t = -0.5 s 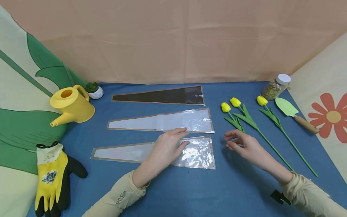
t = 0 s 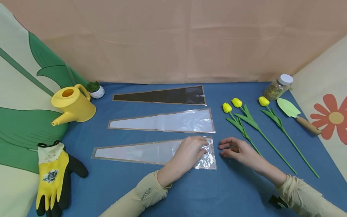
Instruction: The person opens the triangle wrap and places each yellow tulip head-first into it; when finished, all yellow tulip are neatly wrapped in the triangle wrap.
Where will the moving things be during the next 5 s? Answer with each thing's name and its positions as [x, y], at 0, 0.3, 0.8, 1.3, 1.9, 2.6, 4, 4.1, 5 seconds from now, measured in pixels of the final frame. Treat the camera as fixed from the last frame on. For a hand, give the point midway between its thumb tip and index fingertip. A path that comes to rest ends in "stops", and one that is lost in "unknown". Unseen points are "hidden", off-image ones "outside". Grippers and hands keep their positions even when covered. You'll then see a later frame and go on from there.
left hand: [205, 148] [207, 151] [207, 147] [204, 147] [207, 148] [209, 148] [213, 149] [213, 149] [212, 147]
right hand: [218, 148] [217, 147] [215, 147] [214, 147] [214, 146] [211, 144] [214, 145] [213, 146] [217, 144]

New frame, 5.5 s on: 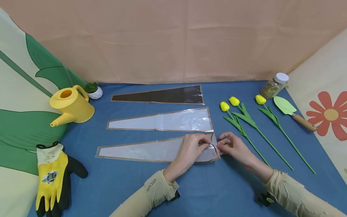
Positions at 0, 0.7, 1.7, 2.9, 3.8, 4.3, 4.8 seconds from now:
yellow tulip: [246, 137] [246, 137] [244, 138] [243, 139] [258, 126] [254, 130] [244, 134]
right hand: [216, 142] [217, 141] [240, 139] [240, 138] [256, 127] [248, 130] [238, 134]

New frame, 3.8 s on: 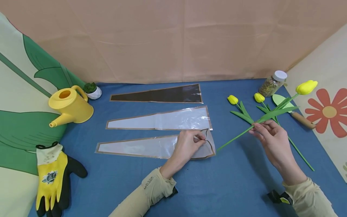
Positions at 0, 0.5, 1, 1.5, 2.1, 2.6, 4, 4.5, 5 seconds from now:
yellow tulip: [256, 124] [252, 128] [242, 133] [234, 134] [224, 135] [219, 136] [213, 138] [211, 139] [205, 142]
right hand: [254, 125] [246, 128] [236, 133] [227, 135] [218, 136] [215, 136] [211, 139] [208, 142] [211, 146]

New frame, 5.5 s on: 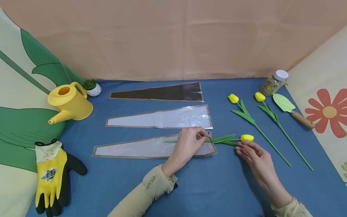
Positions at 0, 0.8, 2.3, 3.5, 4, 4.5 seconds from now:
yellow tulip: [206, 140] [203, 138] [205, 140] [196, 140] [199, 139] [191, 141]
right hand: [239, 142] [239, 138] [234, 135] [224, 136] [227, 134] [218, 135]

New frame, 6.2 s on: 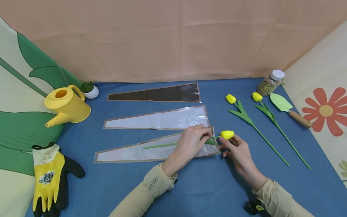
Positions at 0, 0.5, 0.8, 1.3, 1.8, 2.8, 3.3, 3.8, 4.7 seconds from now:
yellow tulip: [185, 142] [184, 143] [185, 143] [183, 144] [177, 144] [169, 144] [162, 144] stops
left hand: [209, 137] [210, 137] [209, 138] [209, 138] [210, 138] [212, 137] [213, 136] [211, 138] [188, 141]
right hand: [219, 136] [228, 131] [230, 133] [227, 136] [222, 137] [214, 139] [210, 139] stops

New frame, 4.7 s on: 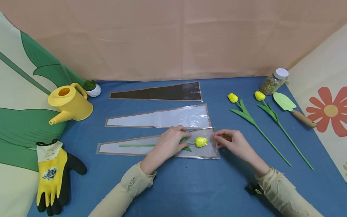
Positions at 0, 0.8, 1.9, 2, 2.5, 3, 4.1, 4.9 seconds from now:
left hand: [189, 140] [192, 114] [196, 113] stops
right hand: [212, 137] [211, 113] [208, 112] [208, 112] [207, 110] [206, 108] [204, 105] [202, 107]

